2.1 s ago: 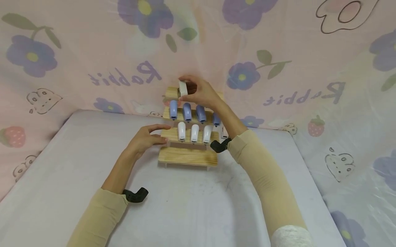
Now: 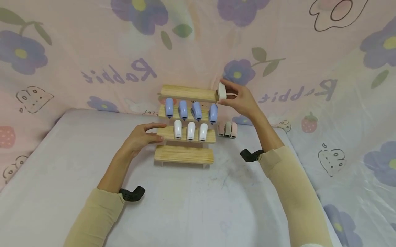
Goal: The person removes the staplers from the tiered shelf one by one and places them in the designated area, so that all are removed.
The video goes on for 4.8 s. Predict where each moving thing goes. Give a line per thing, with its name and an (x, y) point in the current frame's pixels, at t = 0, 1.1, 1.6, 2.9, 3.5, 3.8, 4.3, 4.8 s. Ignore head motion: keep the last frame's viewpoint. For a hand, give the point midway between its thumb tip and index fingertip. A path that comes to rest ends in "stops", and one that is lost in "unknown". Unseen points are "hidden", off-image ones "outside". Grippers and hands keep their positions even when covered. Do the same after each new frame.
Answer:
pale green mini stapler: (222, 92) (238, 108) (243, 115) (242, 129) (239, 131) stops
right hand: (222, 91) (238, 108) (244, 114) (242, 128) (240, 130) (241, 131) (242, 129) (242, 123)

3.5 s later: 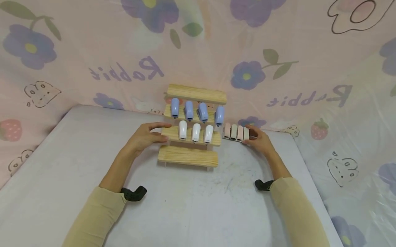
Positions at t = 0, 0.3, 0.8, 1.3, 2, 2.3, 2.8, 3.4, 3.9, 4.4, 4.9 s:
blue mini stapler: (219, 115) (219, 115) (219, 115) (219, 115) (219, 115) (219, 115) (219, 115) (219, 114) (221, 116) (231, 119) (234, 127)
right hand: (246, 133) (247, 134) (248, 132) (249, 126) (242, 122) (237, 121) (229, 117) (223, 115) (225, 117) (234, 120) (237, 127)

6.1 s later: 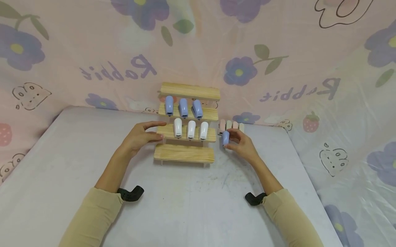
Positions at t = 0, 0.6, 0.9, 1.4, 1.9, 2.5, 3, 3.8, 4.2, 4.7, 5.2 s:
right hand: (228, 139) (225, 140) (225, 140) (227, 137) (228, 125) (228, 116) (221, 108) (205, 108) (198, 107) (198, 108) (203, 107)

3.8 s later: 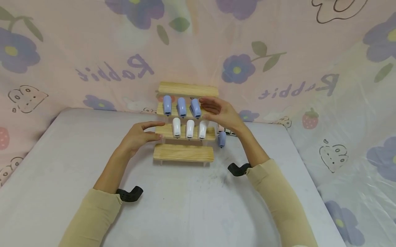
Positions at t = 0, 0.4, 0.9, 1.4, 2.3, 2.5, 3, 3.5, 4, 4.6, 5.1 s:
blue mini stapler: (196, 107) (195, 107) (196, 108) (200, 106) (213, 110) (216, 111) (226, 116) (232, 123) (233, 129) (231, 135) (229, 138)
right hand: (203, 107) (197, 107) (196, 107) (201, 106) (216, 110) (218, 110) (228, 116) (233, 123) (235, 130) (233, 134) (230, 139)

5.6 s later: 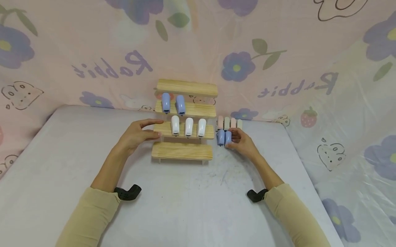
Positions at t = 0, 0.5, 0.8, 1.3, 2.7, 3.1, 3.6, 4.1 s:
right hand: (230, 138) (230, 138) (231, 136) (235, 131) (218, 115) (210, 112) (201, 107) (193, 104)

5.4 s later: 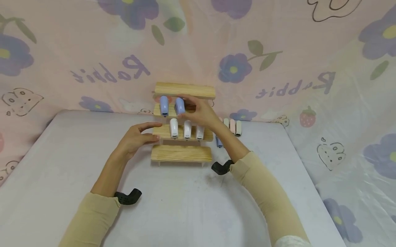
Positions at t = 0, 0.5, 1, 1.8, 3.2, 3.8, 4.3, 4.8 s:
blue mini stapler: (179, 106) (187, 105) (197, 106) (214, 108) (234, 128) (237, 134) (237, 138) (235, 140)
right hand: (178, 105) (187, 104) (197, 106) (214, 106) (236, 128) (238, 134) (238, 137) (235, 140)

